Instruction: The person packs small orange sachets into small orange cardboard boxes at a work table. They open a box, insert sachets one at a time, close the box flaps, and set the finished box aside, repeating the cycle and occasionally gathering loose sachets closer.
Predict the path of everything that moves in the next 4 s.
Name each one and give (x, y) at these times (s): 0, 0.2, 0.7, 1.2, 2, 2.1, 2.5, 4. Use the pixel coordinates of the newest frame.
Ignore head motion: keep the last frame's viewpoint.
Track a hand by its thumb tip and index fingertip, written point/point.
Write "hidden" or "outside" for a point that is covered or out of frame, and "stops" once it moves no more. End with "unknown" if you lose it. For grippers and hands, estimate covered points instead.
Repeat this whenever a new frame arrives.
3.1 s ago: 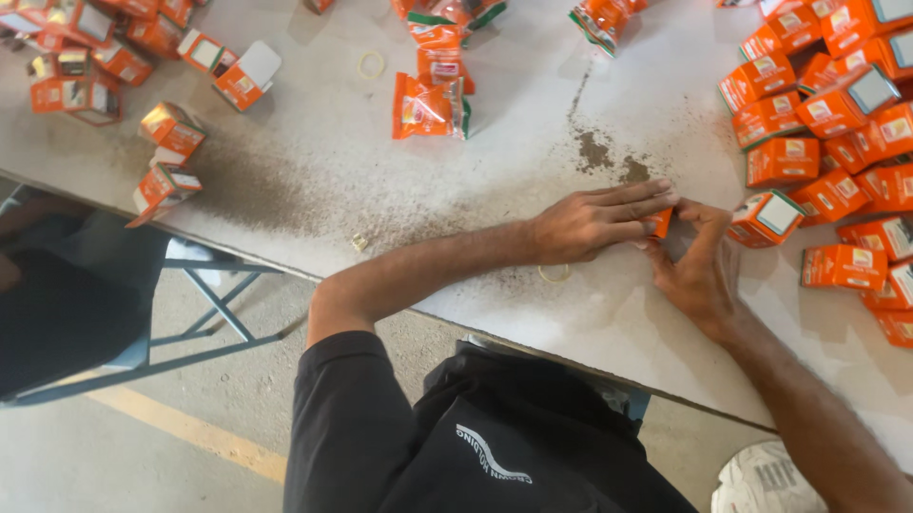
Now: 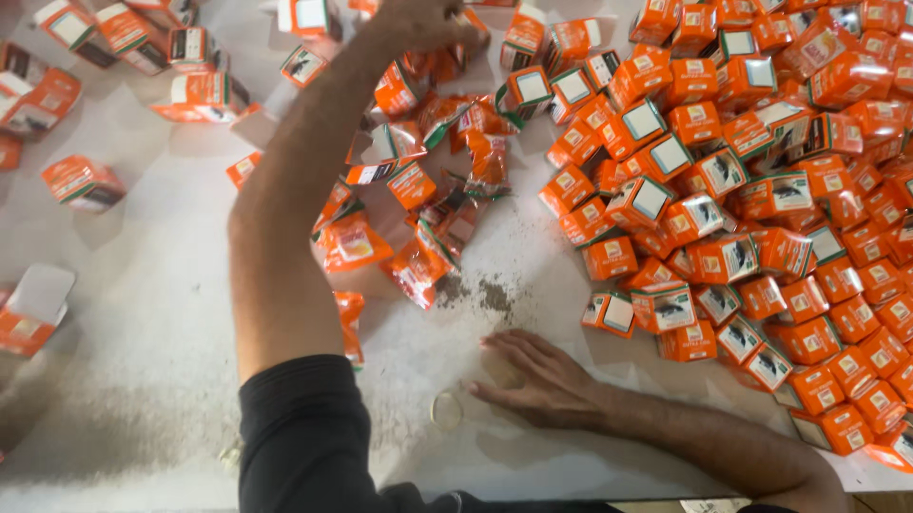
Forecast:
small orange box: hidden (432, 71) (463, 181) (497, 301) (486, 317) (484, 318) (484, 315) (493, 318)
orange sachet: (421, 269) (421, 269) (421, 269) (406, 244) (491, 349) (492, 348) (484, 334) hidden
right hand: (504, 397)/(470, 387) (493, 382)/(462, 366) (472, 365)/(455, 334) (484, 327)/(499, 276) (507, 345)/(498, 304) (507, 341)/(497, 303) (490, 343)/(496, 299) (496, 336)/(518, 306)

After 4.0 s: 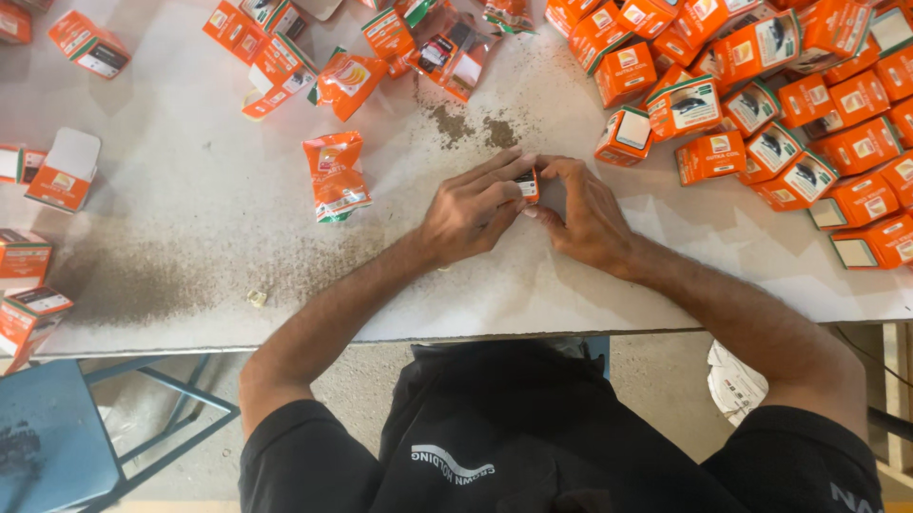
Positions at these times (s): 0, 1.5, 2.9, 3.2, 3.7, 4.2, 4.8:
small orange box: (278, 76) (509, 238) (510, 189) (511, 187) (499, 181) (498, 174) (504, 187)
orange sachet: (337, 175) (337, 175) (516, 205) (525, 209) (506, 188) (497, 182) hidden
left hand: (520, 206)/(514, 193) (472, 205)/(496, 186) (516, 230)/(508, 199) (513, 214)/(514, 189) (483, 179)/(483, 151) (485, 187)/(493, 162) (492, 187)/(505, 164)
right hand: (529, 210)/(551, 172) (531, 214)/(497, 201) (520, 215)/(514, 165) (514, 211)/(517, 169) (501, 220)/(514, 165) (504, 213)/(500, 167) (506, 214)/(516, 189)

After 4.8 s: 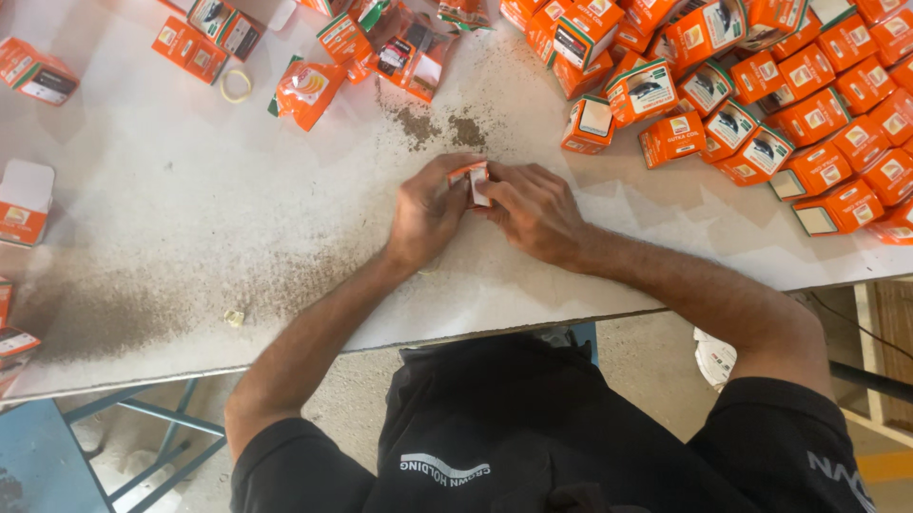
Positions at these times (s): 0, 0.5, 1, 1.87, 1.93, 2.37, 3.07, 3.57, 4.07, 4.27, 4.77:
small orange box: (475, 187) (478, 186) (539, 99) (541, 107) (541, 107) (557, 72) (576, 62) stops
small orange box: hidden hidden hidden hidden hidden hidden (510, 135) (486, 173) (476, 169) (472, 165) (468, 171)
orange sachet: (412, 58) (412, 58) (412, 58) (412, 58) (412, 58) (412, 58) (412, 58) (430, 108) (485, 191) (484, 176) (477, 178)
orange sachet: hidden hidden hidden hidden hidden hidden (205, 53) (111, 127) stops
left hand: (463, 187)/(474, 163) (479, 208)/(471, 190) (346, 113)/(314, 72) outside/(356, 8) (433, 2)/(423, 18) unknown
right hand: (481, 213)/(487, 187) (480, 214)/(509, 180) (530, 126)/(556, 80) (476, 210)/(461, 168) (480, 203)/(462, 162) (545, 112)/(542, 67) (505, 157)/(522, 94) (493, 202)/(496, 152) (489, 209)/(486, 153) (485, 208)/(486, 156) (482, 205)/(494, 156)

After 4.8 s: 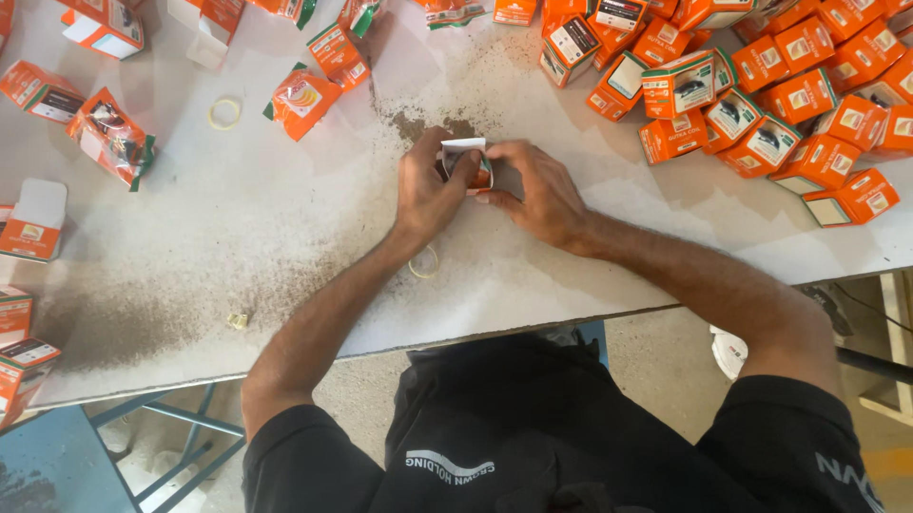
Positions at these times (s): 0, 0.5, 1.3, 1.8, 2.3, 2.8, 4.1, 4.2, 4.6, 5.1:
small orange box: (466, 165) (471, 168) (483, 164) (620, 38) (560, 104) stops
small orange box: (214, 29) (214, 29) (214, 29) (237, 24) (425, 209) (358, 266) (463, 201) (468, 198) (475, 188) (460, 181)
orange sachet: (302, 101) (302, 101) (302, 101) (302, 101) (302, 101) (370, 111) (448, 186) (451, 187) (466, 192) (457, 181)
left hand: (471, 156)/(458, 152) (469, 164)/(468, 156) (485, 208)/(470, 186) (234, 24)/(213, 19) (358, 110)/(344, 62) (390, 110)/(359, 100) (460, 201)/(441, 191) (461, 201)/(440, 193) (459, 203)/(462, 197) (451, 191)/(454, 165)
right hand: (479, 198)/(489, 148) (481, 195)/(485, 164) (490, 190)/(499, 141) (510, 136)/(541, 73) (500, 192)/(474, 162) (384, 296)/(344, 251) (476, 224)/(473, 179) (473, 221)/(472, 172) (478, 218)/(475, 166) (476, 216)/(472, 160)

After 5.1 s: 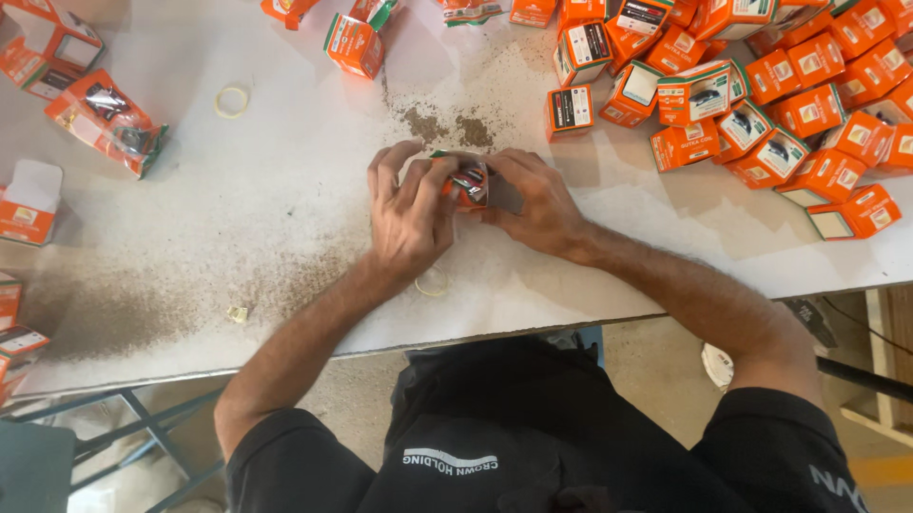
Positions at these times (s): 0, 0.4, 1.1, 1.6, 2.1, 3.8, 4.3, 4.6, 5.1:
small orange box: hidden hidden hidden hidden hidden (521, 19) (508, 124) (507, 133) (500, 131)
orange sachet: hidden hidden hidden hidden hidden hidden outside (451, 105) (505, 131)
left hand: (454, 191)/(459, 166) (468, 182)/(463, 175) (476, 165)/(461, 160) (459, 197)/(472, 169) (476, 206)/(462, 192) (491, 21)/outside (449, 66)/(491, 6) (452, 105)/(455, 72) (517, 164)/(511, 132)
right hand: (478, 218)/(477, 161) (480, 216)/(481, 157) (477, 208)/(496, 148) (478, 211)/(491, 170) (479, 207)/(503, 170) (547, 99)/(562, 29) (509, 156)/(525, 95) (501, 170)/(521, 113) (504, 175)/(511, 122)

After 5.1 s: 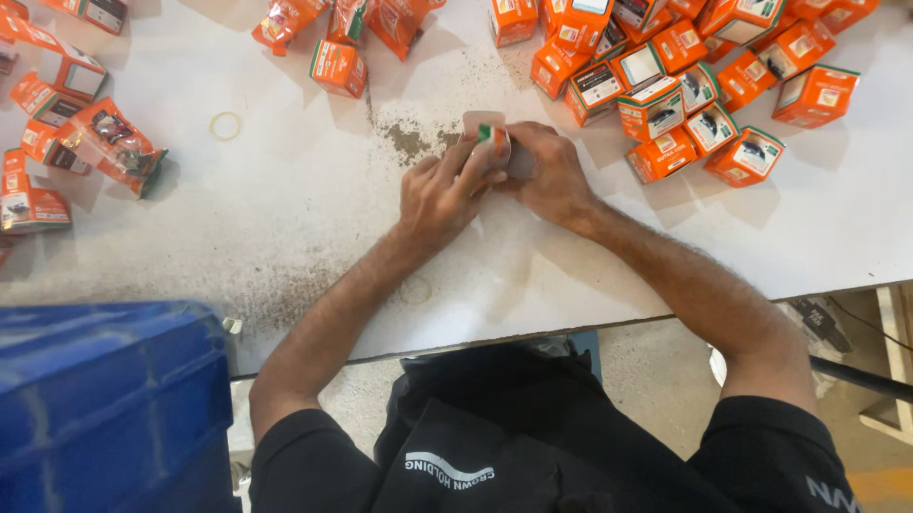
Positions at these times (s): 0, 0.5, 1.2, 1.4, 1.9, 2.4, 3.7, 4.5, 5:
small orange box: (488, 143) (483, 147) (479, 159) (476, 156) (468, 150) (475, 160) hidden hidden hidden
orange sachet: (491, 143) (485, 153) (479, 160) (477, 159) (466, 155) hidden hidden hidden hidden
left hand: (504, 174)/(495, 144) (481, 158)/(456, 107) (478, 158)/(468, 136) (476, 164)/(468, 141) (470, 168)/(450, 136) (468, 151)/(456, 131) (489, 47)/outside outside unknown
right hand: (494, 185)/(498, 133) (484, 189)/(492, 138) (482, 186)/(512, 138) (489, 186)/(495, 137) (490, 184)/(465, 145) (492, 186)/(484, 156) (513, 185)/(509, 132) (709, 125)/(732, 67) (536, 178)/(527, 129)

